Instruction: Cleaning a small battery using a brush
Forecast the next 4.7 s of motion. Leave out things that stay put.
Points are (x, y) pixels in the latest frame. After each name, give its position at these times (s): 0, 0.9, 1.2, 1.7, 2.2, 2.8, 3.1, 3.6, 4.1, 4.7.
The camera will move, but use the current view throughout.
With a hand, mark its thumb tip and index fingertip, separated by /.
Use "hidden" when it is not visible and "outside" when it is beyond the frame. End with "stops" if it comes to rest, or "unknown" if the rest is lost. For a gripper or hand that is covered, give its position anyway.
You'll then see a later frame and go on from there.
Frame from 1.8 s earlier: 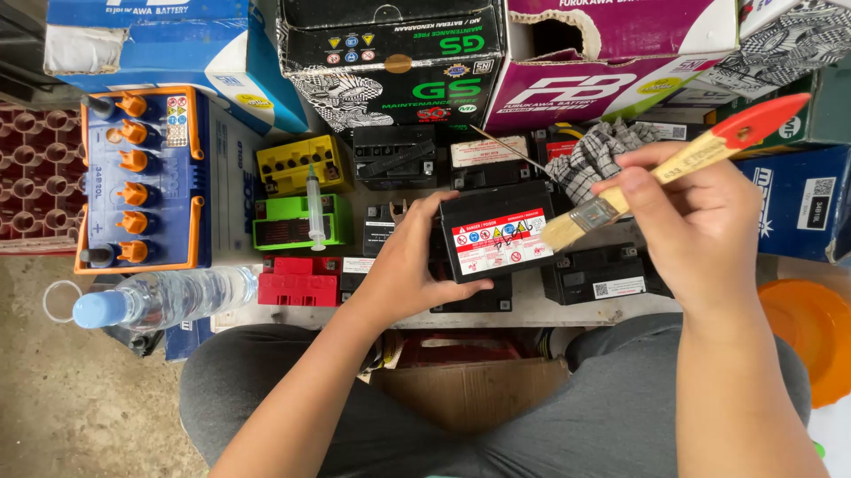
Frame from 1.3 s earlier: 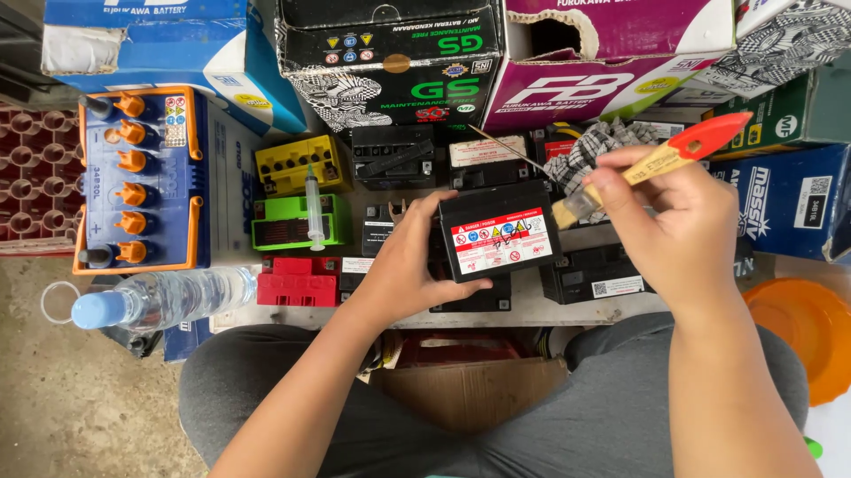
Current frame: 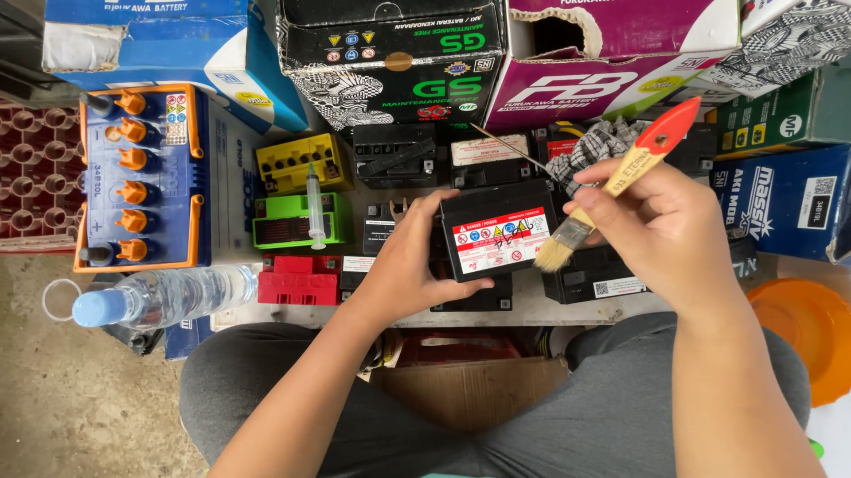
wooden paintbrush with red tip: (620, 182) (673, 157) (675, 152) (675, 155) (679, 152) (686, 145) (670, 150) (668, 149) (668, 151) (676, 152)
right hand: (585, 196)/(579, 183) (636, 158)/(630, 152) (630, 151)/(636, 142) (657, 145)/(643, 146) (630, 152)/(636, 145) (646, 141)/(644, 139) (638, 142)/(632, 139) (628, 146)/(625, 142) (648, 141)/(634, 143) (630, 148)/(632, 147)

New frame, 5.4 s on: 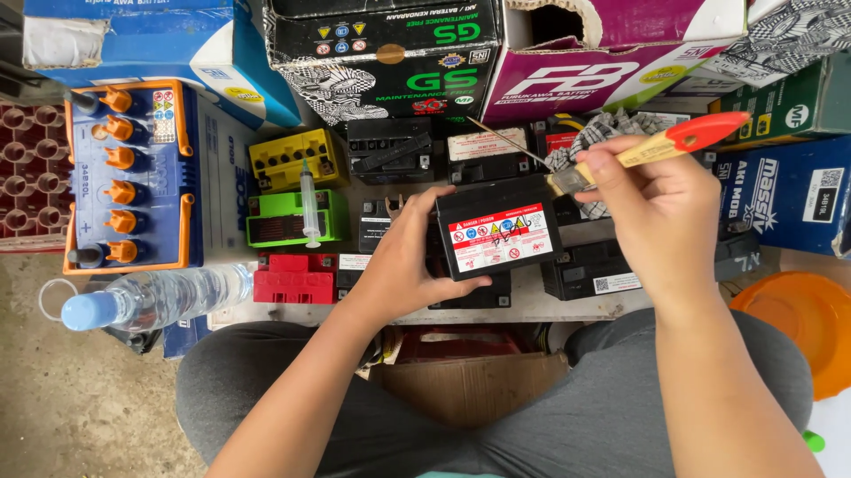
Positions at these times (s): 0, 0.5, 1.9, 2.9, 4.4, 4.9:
wooden paintbrush with red tip: (644, 153) (667, 147) (638, 154) (547, 209) (645, 156) (655, 153)
left hand: (484, 287)/(451, 191) (484, 286)/(451, 191) (486, 286)/(452, 191) (486, 286)/(452, 190) (481, 290)/(449, 187) (470, 247)/(445, 185)
right hand: (595, 156)/(587, 155) (624, 141)/(614, 141) (598, 152)/(588, 151) (516, 197)/(524, 191) (607, 147)/(597, 155) (626, 139)/(626, 123)

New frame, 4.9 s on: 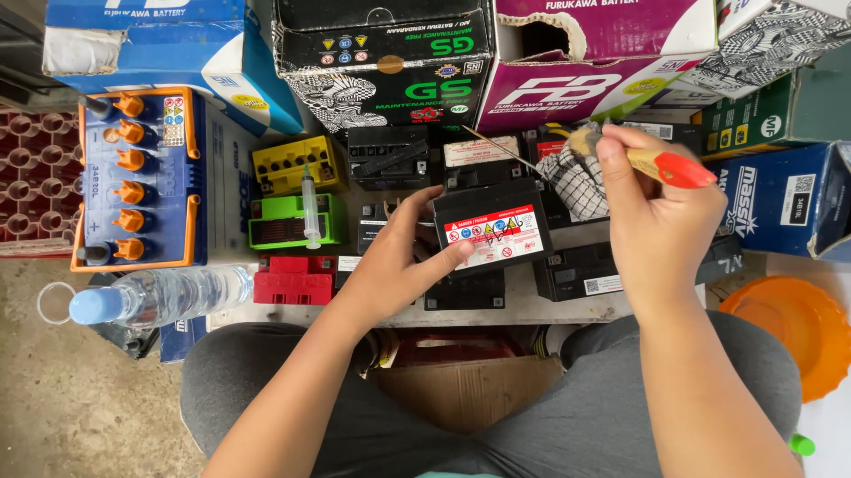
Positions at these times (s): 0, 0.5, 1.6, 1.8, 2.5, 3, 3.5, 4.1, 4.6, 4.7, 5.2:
wooden paintbrush with red tip: (638, 158) (557, 175) (584, 186) (584, 191) (591, 216) (579, 217) (689, 170) (685, 145) (631, 161) (598, 167) (589, 170)
left hand: (466, 248)/(442, 191) (472, 248)/(432, 198) (472, 255)/(444, 174) (469, 249)/(441, 169) (487, 275)/(452, 169) (486, 275)/(462, 198) (482, 281)/(466, 187) (484, 278)/(470, 202) (485, 279)/(471, 202) (485, 278)/(471, 201) (484, 285)/(468, 184)
right hand: (611, 145)/(612, 131) (535, 166)/(527, 157) (578, 178)/(561, 171) (577, 186)/(564, 176) (583, 216)/(568, 208) (568, 220)/(555, 210) (650, 151)/(620, 160) (641, 131)/(615, 148) (591, 153)/(568, 169) (570, 156)/(548, 176) (562, 162)/(542, 177)

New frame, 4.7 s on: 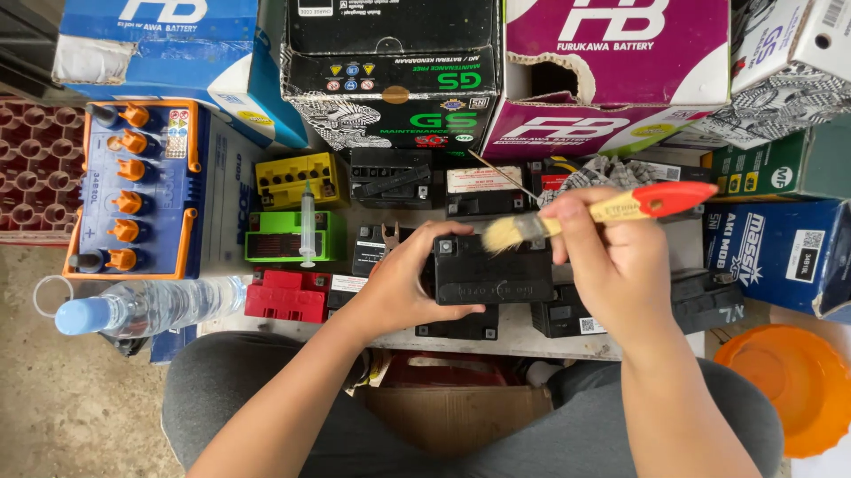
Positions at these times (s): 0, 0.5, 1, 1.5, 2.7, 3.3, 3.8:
small black battery with red and white warning label: (493, 270) (492, 269) (489, 268) (486, 254) (485, 262) (480, 252) (476, 251)
wooden paintbrush with red tip: (597, 214) (588, 215) (560, 222) (567, 245) (555, 229) (589, 246) (564, 324)
left hand: (477, 312)/(469, 232) (475, 319)/(466, 215) (468, 309)/(445, 202) (490, 307)/(421, 221) (489, 323)/(453, 216) (461, 303)/(440, 210) (446, 299)/(452, 218)
right hand: (569, 201)/(547, 218) (561, 205)/(541, 216) (537, 219)/(525, 207) (548, 239)/(538, 221) (543, 228)/(529, 211) (566, 236)/(548, 217) (555, 329)/(554, 294)

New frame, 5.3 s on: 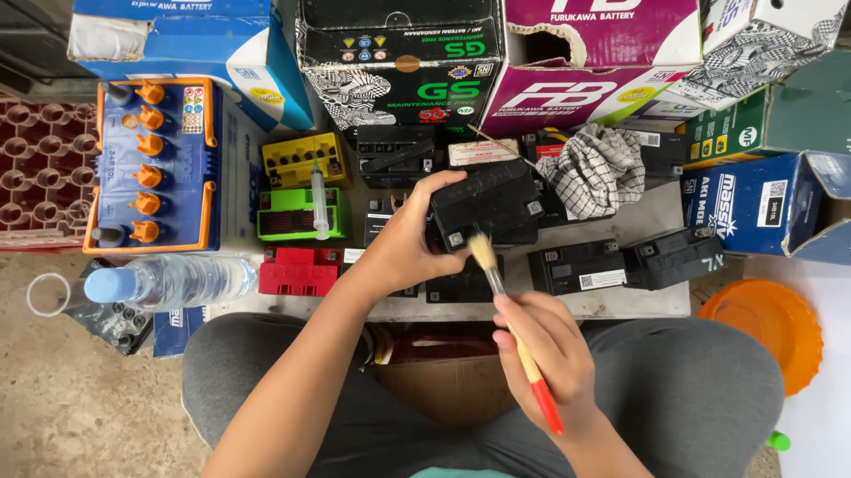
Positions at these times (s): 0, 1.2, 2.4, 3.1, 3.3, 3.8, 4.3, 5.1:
small black battery with red and white warning label: (485, 206) (487, 207) (486, 208) (486, 216) (487, 215) (491, 220) stops
wooden paintbrush with red tip: (515, 329) (503, 319) (586, 270) (553, 254) (552, 254) (560, 259) (564, 256) (579, 279)
left hand: (464, 256)/(464, 177) (436, 268)/(435, 169) (467, 255)/(436, 179) (457, 220)/(436, 163) (457, 218)/(443, 158) (458, 202)/(458, 165) (477, 224)/(455, 160) (471, 272)/(447, 174)
right hand: (505, 331)/(501, 302) (495, 328)/(488, 301) (585, 265)/(581, 246) (534, 262)/(541, 231) (532, 260)/(540, 231) (517, 264)/(539, 244) (525, 257)/(541, 238) (583, 273)/(576, 246)

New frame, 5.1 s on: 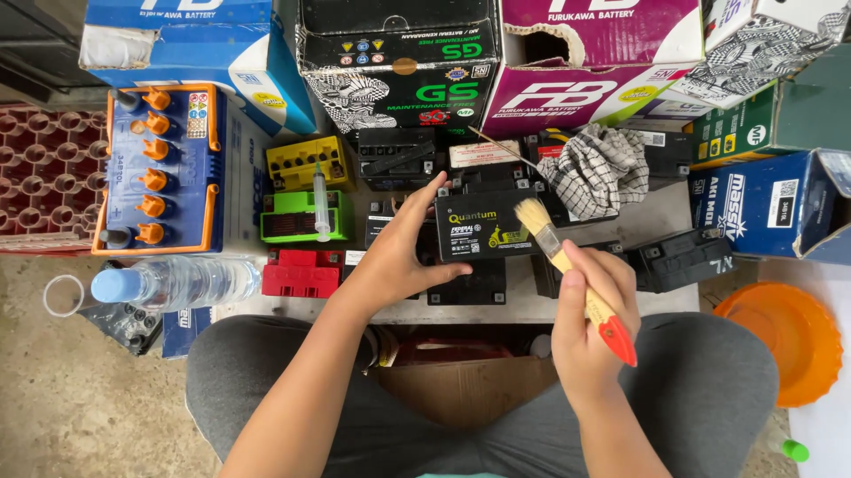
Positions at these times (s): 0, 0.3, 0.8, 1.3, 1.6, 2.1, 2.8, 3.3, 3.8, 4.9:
wooden paintbrush with red tip: (574, 279) (500, 294) (497, 278) (491, 288) (592, 257) (577, 264) (594, 271) (607, 269) (581, 277) (542, 293)
right hand: (578, 272)/(572, 245) (491, 287)/(488, 261) (483, 271)/(480, 247) (480, 281)/(476, 260) (591, 248)/(594, 227) (574, 252)/(582, 233) (591, 261)/(595, 241) (602, 251)/(599, 238) (581, 262)/(569, 249) (536, 277)/(520, 269)

